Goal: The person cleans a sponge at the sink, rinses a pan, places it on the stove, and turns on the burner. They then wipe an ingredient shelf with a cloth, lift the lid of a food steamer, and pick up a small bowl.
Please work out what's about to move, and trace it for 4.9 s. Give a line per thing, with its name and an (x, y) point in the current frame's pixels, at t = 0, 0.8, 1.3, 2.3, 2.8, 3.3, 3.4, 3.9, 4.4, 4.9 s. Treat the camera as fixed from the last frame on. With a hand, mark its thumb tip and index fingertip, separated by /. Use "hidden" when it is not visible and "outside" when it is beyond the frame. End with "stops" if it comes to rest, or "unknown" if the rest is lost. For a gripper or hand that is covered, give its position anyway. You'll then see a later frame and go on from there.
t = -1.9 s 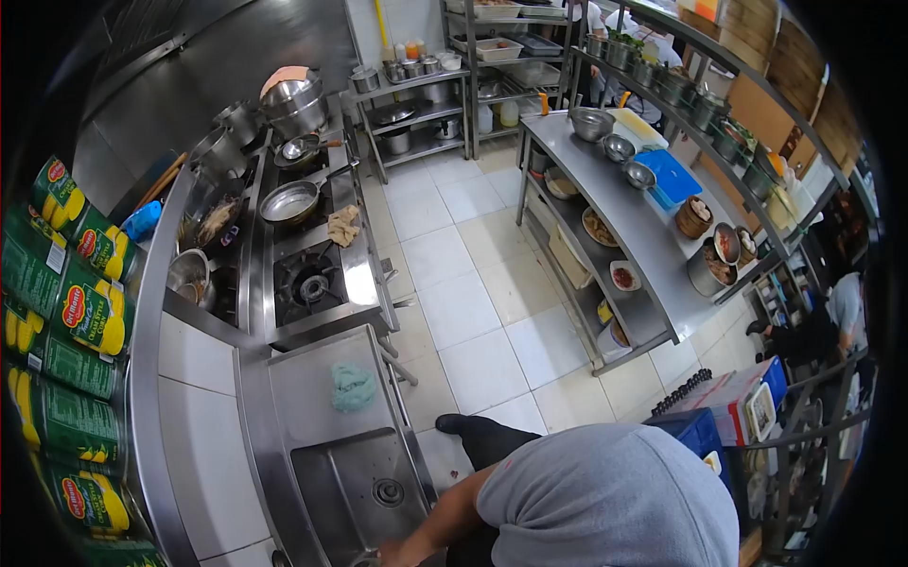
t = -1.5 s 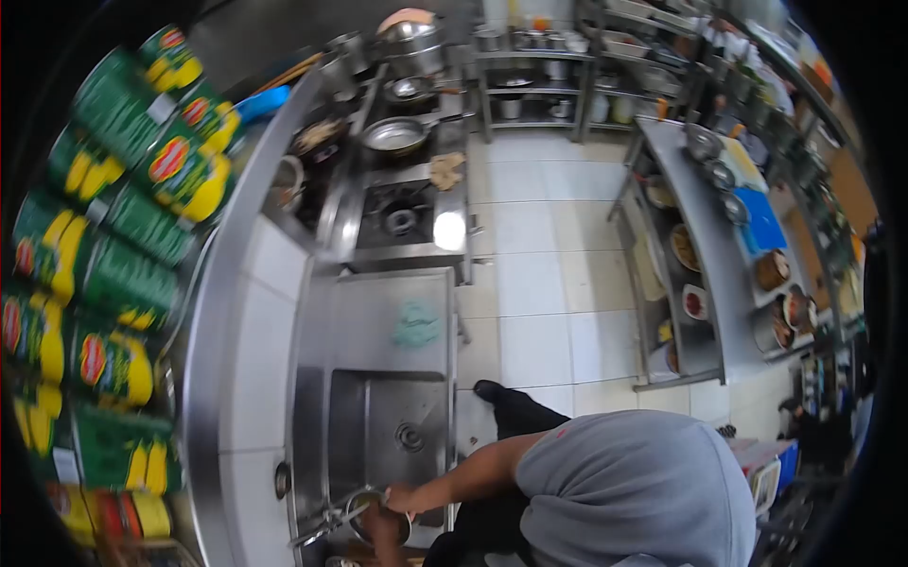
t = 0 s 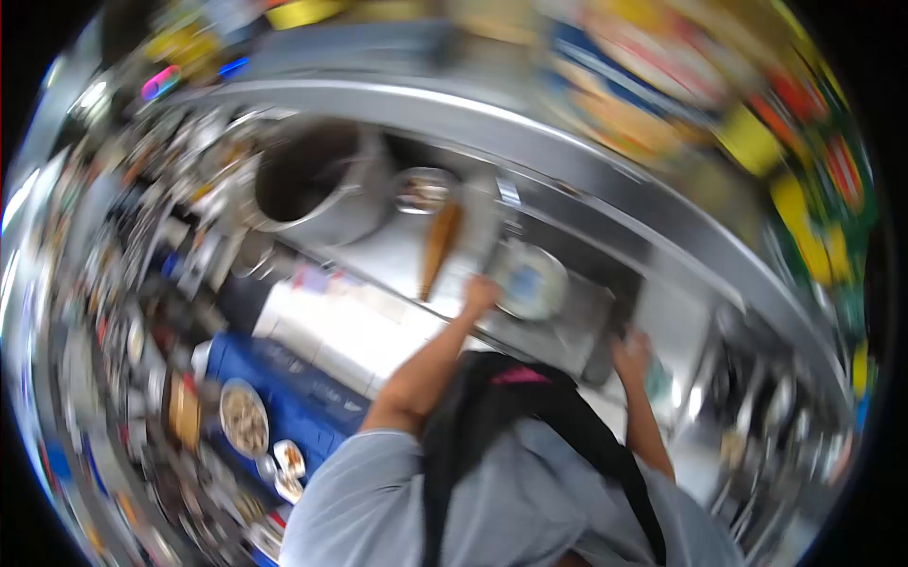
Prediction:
green cloth: (657, 380) hidden hidden (580, 312) (548, 296) (505, 287) (488, 284) (507, 273) (519, 283) (425, 245)
metal bowl of soapy water with a blue sponge: (526, 281) (512, 279) (515, 285) (507, 284) (495, 279) (455, 260) (441, 255) stops
left hand: (493, 293)/(491, 295) (485, 305)/(481, 300) (486, 311)/(481, 307) (479, 301)/(477, 306) (465, 300)/(467, 307) (420, 281)/(421, 284) (411, 274)/(414, 279) (500, 274)/(490, 266) (517, 260)/(504, 259) (424, 222)/(415, 225)
right hand: (615, 341)/(628, 332) (564, 288)/(568, 278) (556, 296)/(555, 296) (584, 295)/(578, 298) (542, 272)/(542, 271) (501, 258)/(511, 255) (496, 258)/(503, 251) (518, 243)/(515, 244) (516, 254)/(512, 260) (503, 219)/(499, 224)

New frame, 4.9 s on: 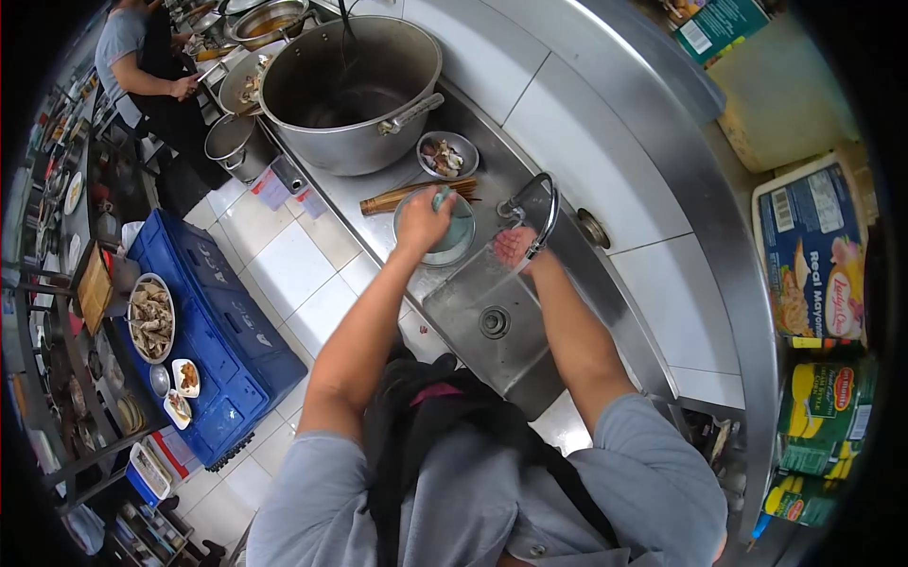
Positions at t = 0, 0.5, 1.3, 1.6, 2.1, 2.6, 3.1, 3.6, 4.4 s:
green cloth: (448, 224) (445, 211) (441, 232) (439, 242) (445, 235) (433, 232) (444, 233) (452, 226) (583, 316)
left hand: (453, 199)/(439, 196) (442, 233)/(449, 226) (449, 233)/(450, 228) (461, 219)/(460, 212) (445, 221)/(440, 217) (452, 178)/(457, 185) (447, 222)/(444, 211) (423, 198)/(424, 204) (592, 310)/(583, 311)
right hand: (514, 229)/(507, 231) (522, 226)/(513, 226) (470, 230)/(468, 225) (462, 228)/(469, 224) (471, 221)/(476, 217) (448, 219)/(455, 208) (460, 217)/(452, 218) (493, 209)/(479, 210) (556, 324)/(562, 299)

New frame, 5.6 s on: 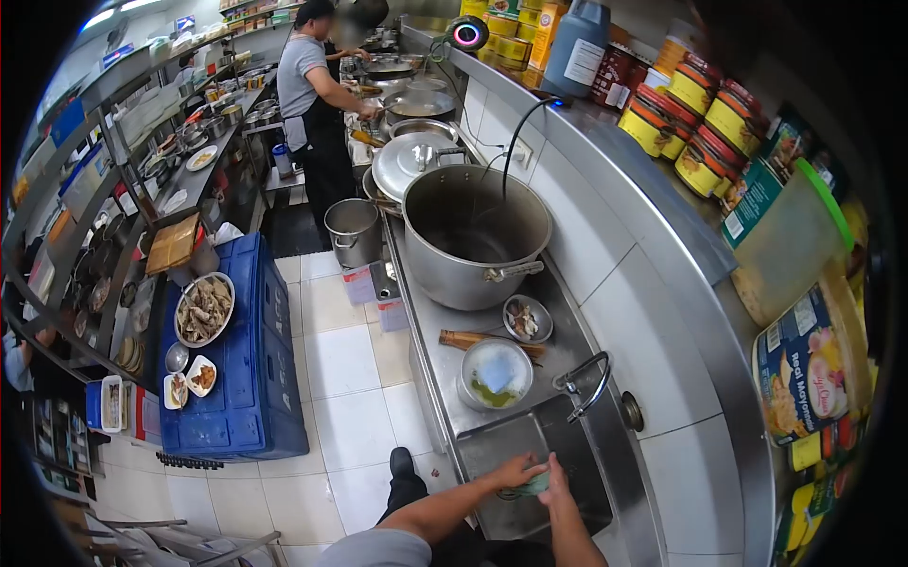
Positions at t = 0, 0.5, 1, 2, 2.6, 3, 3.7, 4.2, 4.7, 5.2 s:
green cloth: (532, 485) (506, 472) (524, 488) (524, 489) (541, 484) (520, 483) (534, 470) (522, 479) (504, 479) (528, 488)
left hand: (545, 466)/(534, 471) (560, 464)/(559, 463) (561, 456)/(555, 456) (557, 450)/(550, 453) (550, 447)/(546, 451) (556, 458)/(548, 460) (558, 456)/(556, 454) (541, 450)/(534, 456) (563, 457)/(554, 461) (544, 453)/(537, 461)
right hand: (550, 457)/(536, 460) (561, 457)/(548, 456) (549, 456)/(537, 459) (545, 456)/(526, 459) (562, 460)/(549, 462) (546, 453)/(526, 459) (566, 454)/(549, 453) (539, 484)/(536, 478) (543, 454)/(524, 455) (540, 472)/(546, 459)

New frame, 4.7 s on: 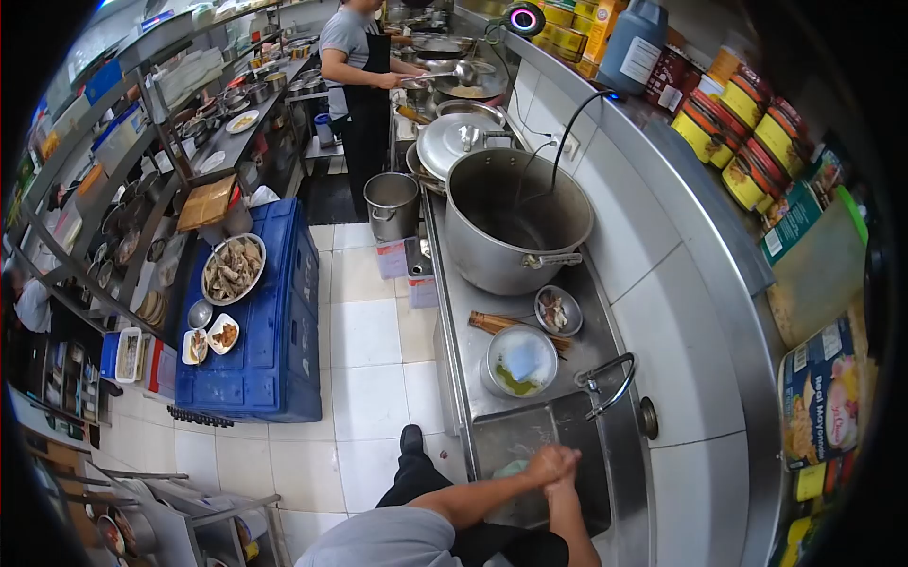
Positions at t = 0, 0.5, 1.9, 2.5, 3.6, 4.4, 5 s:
green cloth: (514, 469) (535, 481) (540, 462) (528, 472) (543, 464) (536, 459) (567, 460)
left hand: (575, 455)/(565, 457) (557, 448)/(549, 455) (560, 440)/(553, 449) (554, 454)/(541, 457) (559, 447)/(548, 451) (550, 433)/(544, 437) (551, 447)/(549, 446)
right hand: (555, 449)/(537, 447) (550, 467)/(558, 454) (564, 457)/(557, 454) (540, 482)/(539, 473) (541, 469)/(542, 469) (542, 473)/(543, 468) (595, 458)/(585, 449)

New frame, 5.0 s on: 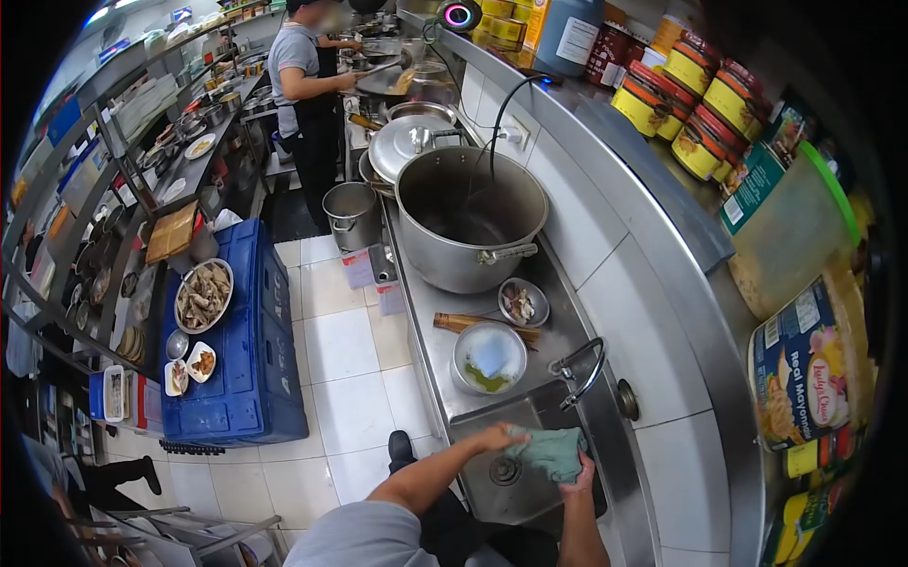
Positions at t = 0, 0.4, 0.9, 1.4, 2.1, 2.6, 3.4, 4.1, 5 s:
green cloth: (549, 451) (537, 457) (553, 449) (541, 446) (555, 440) (516, 428) (535, 456) hidden hidden
left hand: (531, 440)/(530, 439) (549, 430)/(547, 423) (556, 426)/(547, 427) (545, 423)/(538, 425) (564, 425)/(555, 427) (560, 436)/(551, 439) (534, 473)/(536, 435) (525, 479)/(528, 473) (538, 415)/(541, 404)
right hand: (577, 446)/(566, 438) (559, 434)/(542, 431) (557, 430)/(549, 425) (556, 423)/(540, 425) (561, 427)/(551, 426) (550, 440)/(544, 438) (528, 481)/(521, 464) (515, 477)/(516, 481) (532, 426)/(540, 401)

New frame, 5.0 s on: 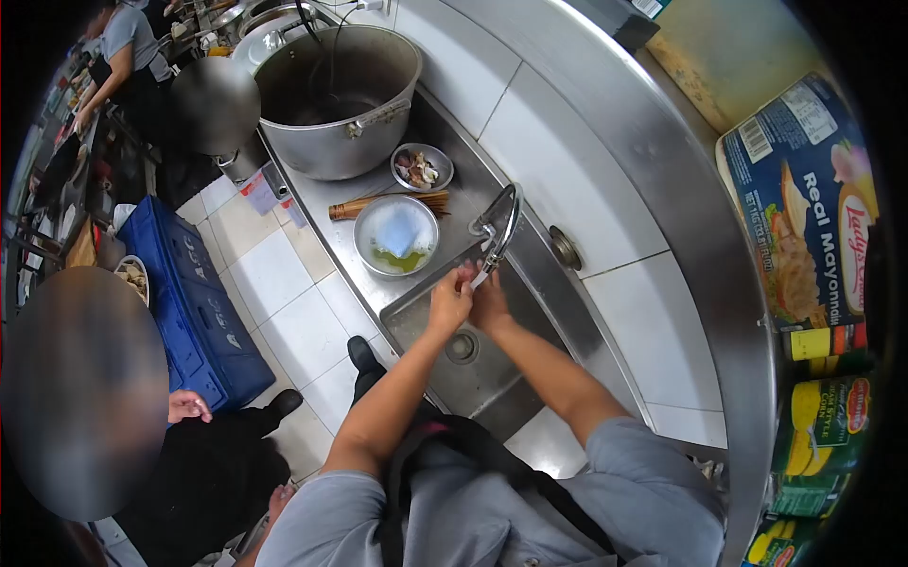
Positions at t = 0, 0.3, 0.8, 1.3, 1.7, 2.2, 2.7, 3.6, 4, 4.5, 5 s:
green cloth: hidden (450, 293) (480, 293) (493, 362) (498, 382) (471, 347) (441, 307) (494, 296) (468, 303) (478, 330) (452, 303)
left hand: (466, 285)/(467, 272) (450, 303)/(439, 287) (469, 274)/(455, 271) (487, 353)/(482, 333) (481, 361)/(475, 346) (461, 306)/(457, 298) (514, 290)/(518, 254) (486, 286)/(484, 286) (510, 286)/(505, 284) (492, 270)/(490, 273) (486, 279)/(483, 287)
right hand: (467, 297)/(468, 268) (455, 286)/(446, 291) (482, 298)/(481, 276) (488, 358)/(495, 351) (499, 368)/(498, 360) (460, 296)/(469, 296) (462, 282)/(464, 288) (508, 252)/(504, 259) (501, 302)/(503, 306) (483, 295)/(481, 288) (497, 286)/(488, 287)

